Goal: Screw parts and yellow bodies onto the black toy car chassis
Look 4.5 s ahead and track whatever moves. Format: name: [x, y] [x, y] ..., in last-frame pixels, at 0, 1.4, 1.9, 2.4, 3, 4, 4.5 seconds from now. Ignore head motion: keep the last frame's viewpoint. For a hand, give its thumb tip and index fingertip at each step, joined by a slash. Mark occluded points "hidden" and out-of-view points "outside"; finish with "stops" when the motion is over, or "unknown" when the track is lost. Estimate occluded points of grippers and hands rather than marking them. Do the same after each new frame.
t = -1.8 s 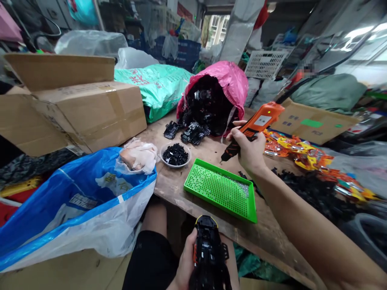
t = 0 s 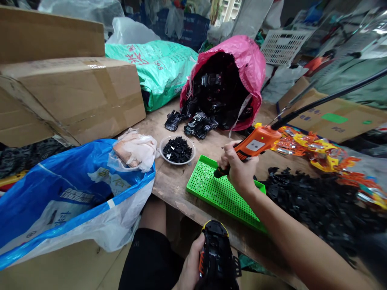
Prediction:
black toy car chassis with yellow body: [217, 258] [218, 275] [221, 285] [221, 284] [221, 285] [220, 281] [220, 269]
orange and black electric screwdriver: [247, 150] [303, 174] [315, 266] [311, 270] [304, 262] [300, 232] [262, 154]
left hand: [206, 235]/[216, 234] [205, 229]/[228, 252] [207, 230]/[222, 238] [206, 230]/[226, 238] [206, 230]/[228, 247] [206, 231]/[222, 251] [207, 229]/[226, 244]
right hand: [224, 144]/[230, 148] [260, 165]/[263, 165] [274, 245]/[271, 243] [265, 245]/[265, 247] [257, 241]/[257, 247] [248, 212]/[257, 214] [240, 146]/[244, 150]

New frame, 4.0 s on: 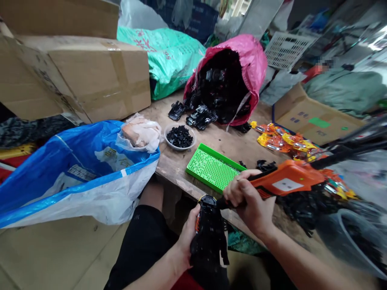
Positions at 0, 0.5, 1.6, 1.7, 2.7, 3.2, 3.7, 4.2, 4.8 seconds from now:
black toy car chassis with yellow body: [209, 237] [210, 229] [211, 226] [210, 226] [210, 229] stops
orange and black electric screwdriver: [270, 184] [252, 139] [244, 137] [244, 137] [256, 136] [286, 161] [268, 183] [256, 180] [242, 171]
left hand: [200, 203]/[212, 217] [201, 200]/[216, 213] [201, 200]/[218, 210] [201, 200]/[218, 210] [202, 201]/[215, 209] [201, 203]/[220, 215] [202, 202]/[217, 211] [202, 202]/[215, 214] [202, 201]/[213, 210]
right hand: [237, 177]/[243, 180] [235, 132]/[238, 136] [229, 129]/[232, 134] [229, 130]/[231, 134] [237, 127]/[241, 133] [260, 149]/[263, 160] [234, 176]/[238, 180] [225, 174]/[231, 177] [216, 168]/[222, 171]

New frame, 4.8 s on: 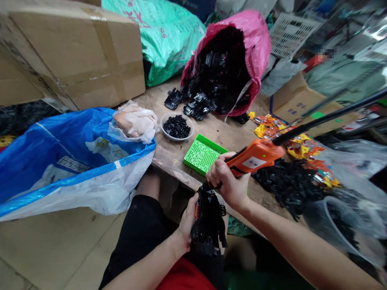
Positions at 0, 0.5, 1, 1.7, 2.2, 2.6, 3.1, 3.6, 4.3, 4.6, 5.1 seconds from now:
orange and black electric screwdriver: [243, 163] [274, 150] [256, 127] [243, 130] [242, 130] [243, 130] [276, 135] [286, 195] [265, 192] [260, 190] [247, 185]
right hand: [216, 160]/[221, 163] [240, 144]/[246, 150] [239, 118]/[241, 123] [227, 123]/[231, 127] [227, 123]/[229, 128] [228, 122]/[230, 127] [249, 126]/[252, 133] [247, 184]/[248, 190] [228, 183]/[231, 188] [225, 183]/[228, 187] [216, 180]/[221, 183]

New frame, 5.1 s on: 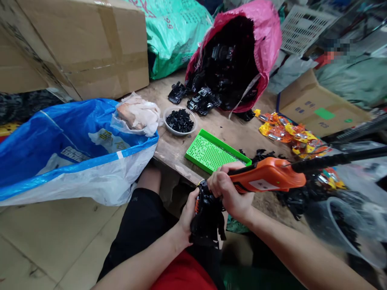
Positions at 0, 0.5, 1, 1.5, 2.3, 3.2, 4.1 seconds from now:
orange and black electric screwdriver: [249, 179] [274, 160] [257, 124] [247, 123] [264, 122] [280, 192] [264, 192]
right hand: [217, 173]/[222, 176] [238, 149]/[244, 154] [238, 115]/[241, 121] [234, 113]/[235, 119] [245, 112]/[247, 119] [243, 182]/[245, 186] [225, 184]/[229, 188]

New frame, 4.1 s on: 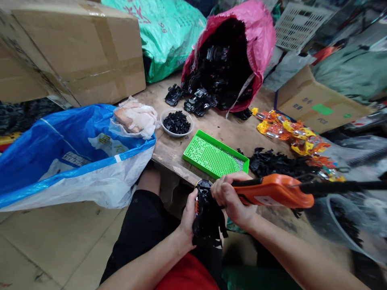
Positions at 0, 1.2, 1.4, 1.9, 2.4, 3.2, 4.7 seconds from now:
orange and black electric screwdriver: [257, 191] [240, 122] [239, 122] [237, 123] [249, 121] [268, 184] [244, 181]
right hand: [220, 183]/[224, 188] [226, 112]/[228, 117] [226, 112]/[227, 117] [223, 114]/[226, 118] [232, 110]/[234, 115] [230, 175]/[233, 182] [211, 177]/[216, 179]

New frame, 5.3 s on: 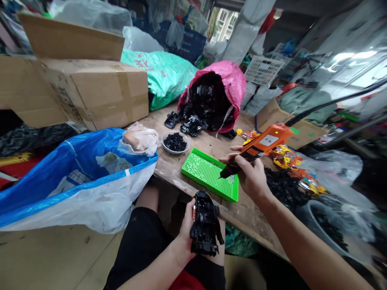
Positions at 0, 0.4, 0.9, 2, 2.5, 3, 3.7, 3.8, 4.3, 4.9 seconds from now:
black toy car chassis with yellow body: [205, 223] [204, 223] [204, 223] [204, 222] [204, 222] [204, 222] [205, 221] [204, 221] [201, 219] [191, 219]
orange and black electric screwdriver: [256, 150] [254, 141] [254, 142] [258, 144] [257, 143] [239, 115] stops
left hand: [197, 198]/[210, 208] [198, 197]/[211, 208] [197, 196]/[212, 205] [198, 198]/[211, 210] [197, 197]/[212, 208] [197, 196]/[213, 205] [196, 198]/[211, 206] [196, 198]/[211, 206] [191, 198]/[210, 205] [180, 197]/[201, 206]
right hand: [235, 156]/[234, 151] [227, 166]/[230, 152] [224, 168]/[224, 164] [227, 172]/[222, 172] [226, 172]/[222, 175] [224, 172]/[221, 174] [223, 184]/[219, 183] [222, 189]/[218, 188] [223, 214]/[217, 209] [211, 224]/[206, 215]

